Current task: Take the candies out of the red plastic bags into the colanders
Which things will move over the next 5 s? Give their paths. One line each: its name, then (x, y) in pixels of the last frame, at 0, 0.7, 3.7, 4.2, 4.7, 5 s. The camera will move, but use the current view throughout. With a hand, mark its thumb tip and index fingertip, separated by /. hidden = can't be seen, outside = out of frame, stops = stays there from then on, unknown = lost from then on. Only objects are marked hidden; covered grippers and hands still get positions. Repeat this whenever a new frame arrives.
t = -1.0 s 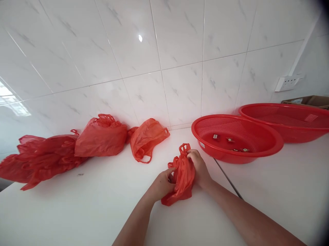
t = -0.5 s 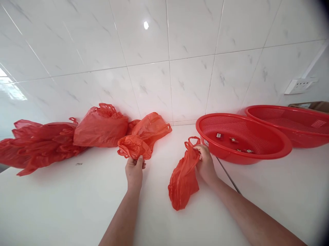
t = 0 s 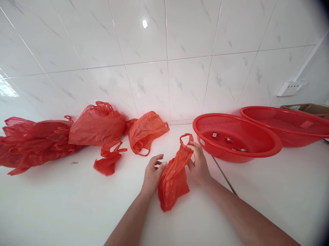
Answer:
red plastic bag: (174, 179) (169, 168) (175, 165) (182, 167) (180, 176) (180, 175)
left hand: (165, 161)/(162, 154) (147, 156)/(147, 157) (154, 173)/(162, 165) (162, 180)/(167, 186) (173, 174)/(174, 167) (168, 183)/(169, 163)
right hand: (186, 155)/(186, 147) (192, 153)/(192, 151) unknown

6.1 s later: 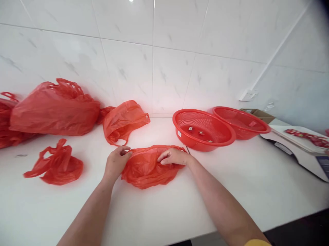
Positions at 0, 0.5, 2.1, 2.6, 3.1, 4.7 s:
red plastic bag: (150, 167) (154, 164) (158, 168) stops
red plastic colander: (203, 130) (203, 131) hidden hidden (239, 164) (239, 164)
handful of red wrapped candies: (200, 133) (200, 133) hidden hidden (199, 143) (141, 163)
right hand: (162, 164)/(159, 162) (200, 142)/(199, 134) unknown

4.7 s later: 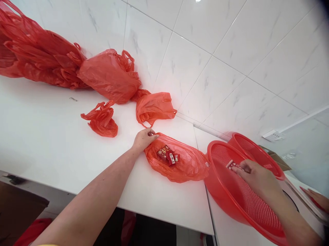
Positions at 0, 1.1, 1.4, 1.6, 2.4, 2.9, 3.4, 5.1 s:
red plastic bag: (176, 160) (167, 151) (170, 148) (170, 149) (170, 150) (171, 150) (202, 137) (174, 150)
handful of red wrapped candies: (168, 155) (168, 155) (168, 155) (168, 155) (168, 155) (172, 144) hidden hidden
left hand: (159, 136)/(155, 136) (150, 129)/(150, 129) (155, 128)/(153, 128) (159, 131)/(156, 125) (150, 134)/(152, 133) (149, 120)/(146, 126) (186, 83)/(180, 76) unknown
right hand: (235, 165)/(242, 173) (178, 154)/(180, 144) (188, 150)/(192, 142) (188, 150)/(195, 143) (198, 149)/(193, 148) (203, 148)/(202, 156) (245, 124)/(241, 132) (181, 139)/(180, 139)

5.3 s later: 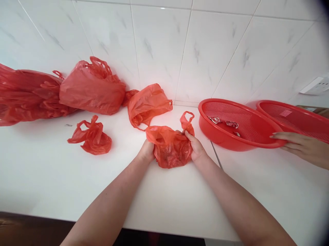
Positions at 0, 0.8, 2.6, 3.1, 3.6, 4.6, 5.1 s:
red plastic bag: (171, 147) (172, 150) (175, 163) (175, 161) (174, 147) (174, 151) (76, 201)

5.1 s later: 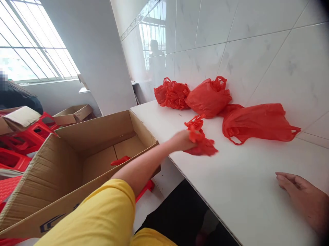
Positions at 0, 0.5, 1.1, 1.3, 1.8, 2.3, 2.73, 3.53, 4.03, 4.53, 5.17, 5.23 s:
red plastic bag: (187, 153) (127, 134) hidden hidden hidden hidden hidden hidden hidden hidden hidden hidden
red plastic bag: (195, 124) (195, 124) (225, 152) (238, 163) (269, 159) (278, 153) (286, 169) (270, 173) (262, 173) (266, 186) (261, 167) (262, 165)

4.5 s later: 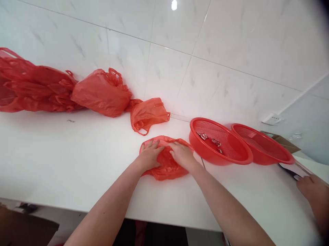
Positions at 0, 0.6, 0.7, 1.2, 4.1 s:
red plastic bag: (166, 159) (164, 147) (164, 146) stops
handful of red wrapped candies: (211, 140) (211, 140) (211, 140) (211, 140) (240, 180)
left hand: (158, 163)/(164, 148) (163, 159)/(166, 163) (161, 158)/(164, 162) (156, 152)/(159, 158) (150, 133)/(141, 129)
right hand: (172, 153)/(167, 149) (175, 151)/(180, 153) (176, 152)/(180, 153) (176, 153)/(176, 151) (248, 185)/(239, 179)

